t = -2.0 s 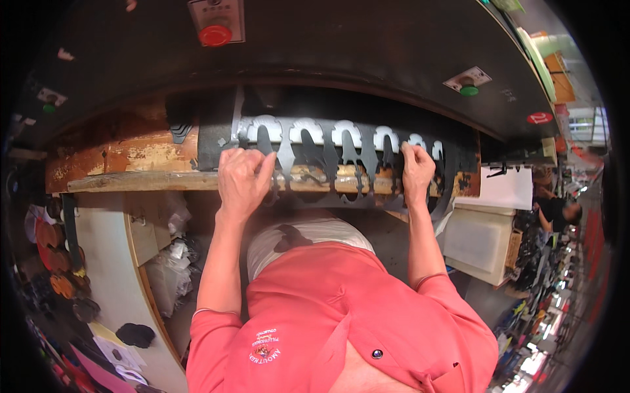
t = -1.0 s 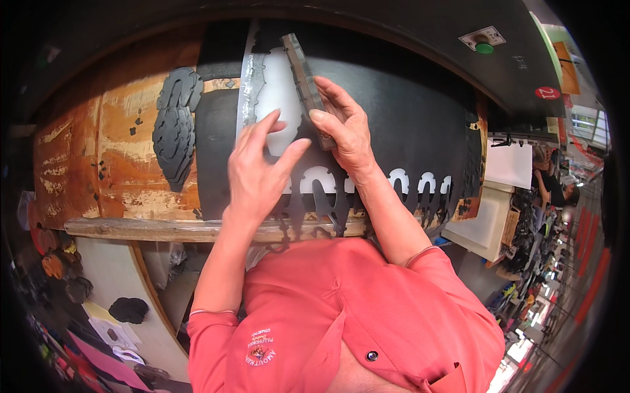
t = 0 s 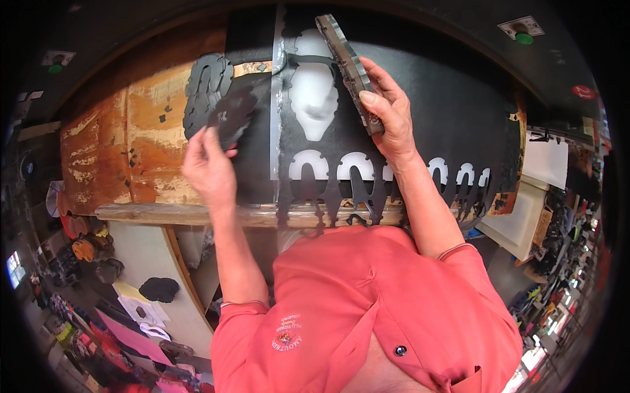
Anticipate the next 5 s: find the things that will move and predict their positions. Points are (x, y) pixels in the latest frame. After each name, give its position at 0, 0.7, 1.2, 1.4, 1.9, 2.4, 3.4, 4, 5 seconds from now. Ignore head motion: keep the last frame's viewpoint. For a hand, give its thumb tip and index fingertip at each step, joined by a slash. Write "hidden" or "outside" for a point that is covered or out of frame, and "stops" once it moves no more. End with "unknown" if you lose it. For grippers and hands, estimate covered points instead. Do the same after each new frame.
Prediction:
sole-shaped metal cutting die: (349, 74) (347, 76) (376, 67) (364, 75) (352, 87) hidden hidden (356, 80) (397, 83)
large black rubber sheet with cutouts: (413, 123) (413, 123) (413, 123) (413, 123) (430, 147) (403, 180) (387, 165) (412, 131) (395, 131)
worn wooden sliding press table: (264, 142) (264, 142) (264, 142) (264, 142) (261, 145) (253, 169) (265, 190) (263, 140) (263, 140)
black rubber sole cutout: (234, 110) (193, 118) (196, 107) (196, 107) hidden hidden hidden hidden hidden
left hand: (213, 128)/(217, 122) (182, 149)/(188, 146) (182, 145)/(167, 140) (203, 144)/(195, 133) (328, 191)/(330, 188) (308, 178)/(307, 177) (320, 180)/(316, 177) (329, 122)/(332, 97) (354, 114)/(351, 107)
right hand: (361, 97)/(358, 62) (358, 99)/(356, 62) (363, 112)/(381, 68) (352, 116)/(369, 75) (344, 113)/(361, 74) (513, 136)/(511, 138) (437, 164)/(437, 165) (341, 110)/(364, 67) (403, 97)/(398, 68)

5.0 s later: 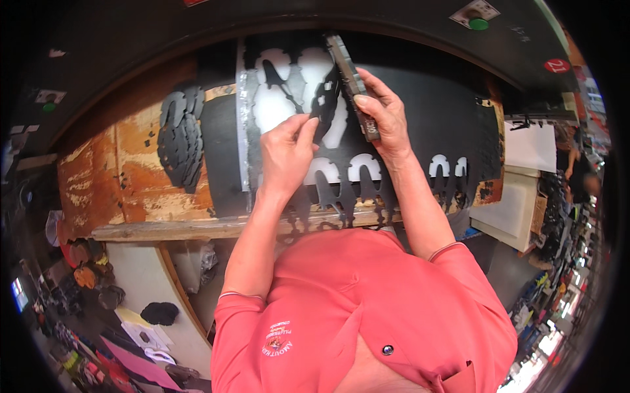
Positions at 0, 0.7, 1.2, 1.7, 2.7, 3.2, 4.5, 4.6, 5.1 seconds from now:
sole-shaped metal cutting die: (352, 86) (349, 86) (350, 86) (368, 82) (374, 118) hidden (361, 89) (366, 80) (393, 91)
large black rubber sheet with cutouts: (399, 118) (399, 118) (399, 118) (399, 118) (360, 150) (369, 167) (356, 144) (356, 141) (368, 143)
worn wooden sliding press table: (234, 157) (234, 157) (234, 157) (234, 157) (230, 168) (237, 211) (231, 151) stops
black rubber sole cutout: (326, 101) (182, 137) (176, 136) (177, 133) hidden hidden hidden hidden hidden
left hand: (315, 122)/(313, 117) (172, 168)/(179, 171) (170, 166)/(178, 166) (172, 169)/(172, 173) (296, 193)/(292, 193) (290, 185)/(285, 185) (333, 150)/(335, 127) (334, 152)/(336, 129) (366, 118)/(350, 92)
right hand: (358, 99)/(354, 72) (357, 101)/(354, 73) (356, 103)/(354, 73) (359, 116)/(372, 84) (380, 116)/(399, 96) (430, 150)/(430, 149) (344, 115)/(366, 80) (352, 118)/(370, 82) (392, 112)/(393, 81)

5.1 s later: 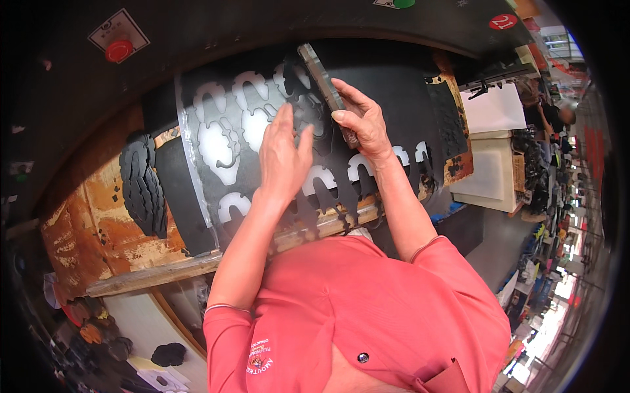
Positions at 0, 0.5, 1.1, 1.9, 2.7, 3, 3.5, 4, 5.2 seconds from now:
sole-shaped metal cutting die: (328, 95) (337, 92) (337, 92) (349, 83) (335, 91) (341, 98) (353, 128) hidden (329, 89)
large black rubber sheet with cutouts: (323, 147) (323, 147) (323, 147) (323, 161) (317, 167) (318, 169) (316, 161) (320, 175) (322, 163)
worn wooden sliding press table: (187, 192) (187, 192) (187, 192) (187, 192) (187, 192) (186, 206) (193, 236) (213, 248) (185, 193)
black rubber sole cutout: (307, 108) (304, 108) (143, 167) (143, 183) hidden hidden hidden hidden hidden
left hand: (309, 129)/(289, 106) (291, 109)/(289, 113) (131, 165)/(135, 159) (261, 172)/(261, 153) (253, 165)/(246, 163) (280, 215)/(280, 209) (285, 212)/(278, 219) (281, 207)/(273, 218) (307, 175)/(302, 165)
right hand: (334, 116)/(330, 84) (343, 111)/(336, 82) (349, 107)/(341, 79) (342, 116)/(351, 84) (328, 131)/(336, 97) (329, 137)/(347, 101) (420, 92)/(420, 96) (382, 152)/(384, 155) (322, 129)/(339, 88)

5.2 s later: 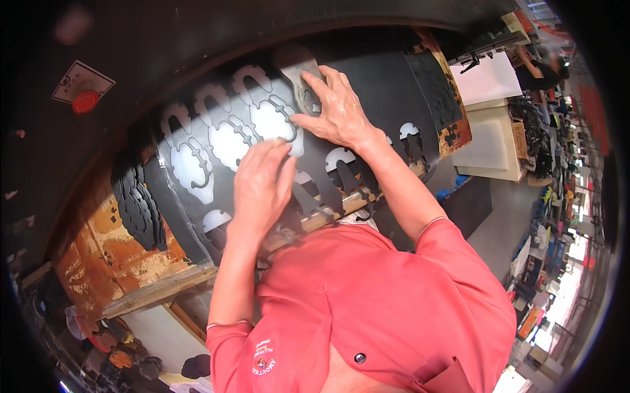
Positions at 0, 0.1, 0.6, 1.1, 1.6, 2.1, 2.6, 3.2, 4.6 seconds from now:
sole-shaped metal cutting die: (300, 77) (303, 79) (332, 79) (338, 78) (336, 80) (341, 79) (338, 79) (442, 87) (348, 86)
black rubber sole cutout: hidden hidden hidden (331, 99) (226, 127) (132, 200) (131, 192) hidden hidden
left hand: (292, 168)/(285, 158) (298, 154)/(293, 133) (340, 120)/(322, 102) (324, 113)/(322, 105) (214, 162)/(221, 159) (132, 223)/(135, 222) (163, 197)/(150, 192) (158, 191)/(160, 196) (338, 158)/(330, 142)
right hand: (302, 118)/(312, 73) (305, 115)/(310, 78) (334, 92)/(331, 66) (341, 85)/(331, 66) (343, 88)/(335, 65) (349, 88)/(342, 64) (348, 86)/(336, 66) (460, 81)/(440, 68) (415, 111)/(427, 99)

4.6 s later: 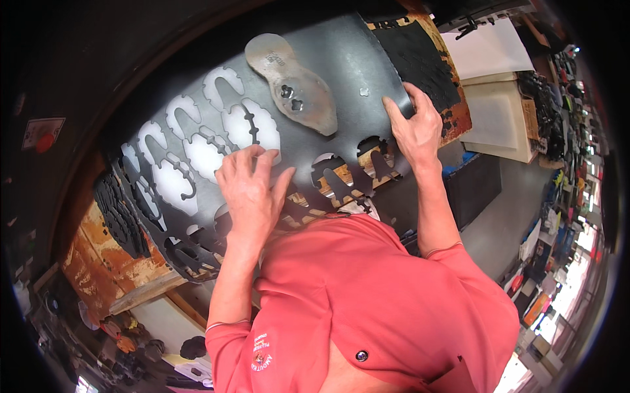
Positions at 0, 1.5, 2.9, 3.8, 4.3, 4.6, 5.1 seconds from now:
sole-shaped metal cutting die: (292, 85) (274, 83) hidden (306, 65) (282, 63) (283, 64) (299, 70)
large black rubber sheet with cutouts: (285, 152) (276, 149) (240, 172) (243, 148) (233, 155) (247, 167) (247, 167)
worn wooden sliding press table: (153, 226) (153, 226) (158, 260) (142, 239) (147, 229) stops
left hand: (286, 169)/(273, 154) (270, 153)/(256, 156) (283, 191)/(274, 193) (288, 194)/(277, 198) (257, 108)/(247, 87) (252, 108)/(243, 86) (313, 111)/(298, 83)
right hand: (385, 101)/(404, 85) (283, 125)/(294, 82) (340, 133)/(343, 132) (358, 47)/(362, 31) (276, 108)/(269, 63) (283, 110)/(277, 68) (304, 84)/(295, 60)

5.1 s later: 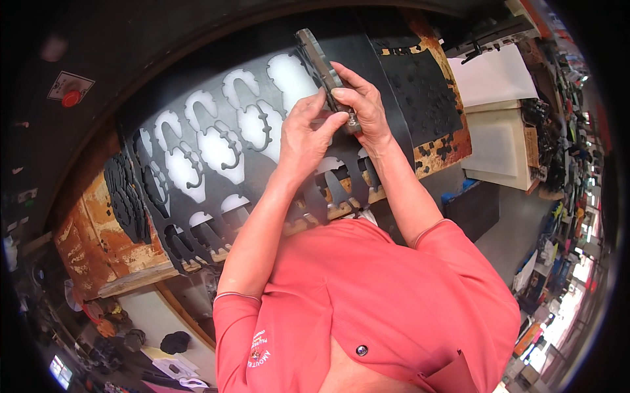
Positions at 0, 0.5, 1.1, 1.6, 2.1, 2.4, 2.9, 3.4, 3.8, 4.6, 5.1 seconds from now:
sole-shaped metal cutting die: (327, 81) (337, 76) (342, 78) (346, 69) (339, 73) (342, 80) hidden hidden hidden (337, 70) (365, 71)
large black rubber sheet with cutouts: (271, 162) (271, 162) (271, 162) (271, 162) (271, 162) (272, 156) (286, 170) (293, 176) (292, 182) (268, 149) (268, 149)
worn wooden sliding press table: (157, 211) (157, 211) (157, 211) (157, 211) (157, 211) (159, 230) (168, 257) (181, 272) (185, 279) (161, 216) (161, 216)
black rubber sole cutout: (315, 81) (248, 102) (123, 194) (120, 191) hidden hidden hidden hidden hidden hidden hidden
left hand: (340, 117)/(329, 90) (247, 127)/(251, 124) (121, 217)/(123, 214) (140, 203)/(133, 198) (256, 215)/(253, 213) (276, 208)/(270, 212) (271, 199)/(263, 207) (281, 204)/(273, 205) (283, 207)/(274, 208) (311, 161)/(309, 158) (385, 111)/(370, 90)
right hand: (336, 91)/(327, 69) (342, 89)/(334, 65) (342, 93)/(334, 66) (341, 103)/(346, 68) (342, 114)/(354, 78) (340, 110)/(353, 74) (371, 77)/(375, 75) (346, 156)/(348, 155) (351, 160)/(352, 158) (335, 104)/(349, 67) (375, 82)/(371, 64)

